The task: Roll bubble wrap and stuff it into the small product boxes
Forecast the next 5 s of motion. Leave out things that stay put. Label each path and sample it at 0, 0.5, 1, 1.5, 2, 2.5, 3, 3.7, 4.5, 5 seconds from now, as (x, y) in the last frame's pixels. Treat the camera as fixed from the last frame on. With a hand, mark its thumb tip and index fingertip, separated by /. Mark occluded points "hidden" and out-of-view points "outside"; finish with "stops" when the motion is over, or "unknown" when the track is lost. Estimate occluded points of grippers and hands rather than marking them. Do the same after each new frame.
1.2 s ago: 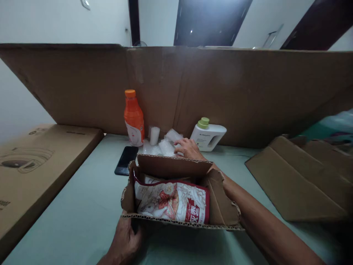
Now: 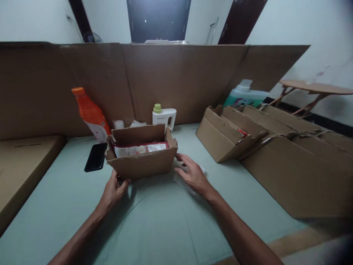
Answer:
small open cardboard box with a red and white packet: (143, 155) (142, 157) (142, 157) (142, 157) (142, 157) (142, 157) (142, 157) (142, 157) (146, 154) (143, 147)
clear bubble wrap strip: (186, 179) (194, 183) (167, 238) (159, 240) (167, 235) (171, 243) (162, 255) (166, 234) (169, 230) (169, 230)
left hand: (129, 178)/(124, 167) (147, 220)/(132, 187) (157, 232)/(155, 216) (139, 237)/(142, 207) (142, 238)/(142, 212) (149, 230)/(149, 203) (129, 264)/(128, 255) (141, 250)/(138, 258) (130, 178)/(124, 166) outside/(137, 243)
right hand: (177, 168)/(173, 157) (207, 185)/(199, 174) (205, 206)/(202, 195) (191, 199)/(186, 197) (189, 220)/(189, 202) (203, 206)/(199, 205) (192, 238)/(195, 245) (195, 178)/(192, 172) (168, 164)/(167, 159) (200, 225)/(191, 218)

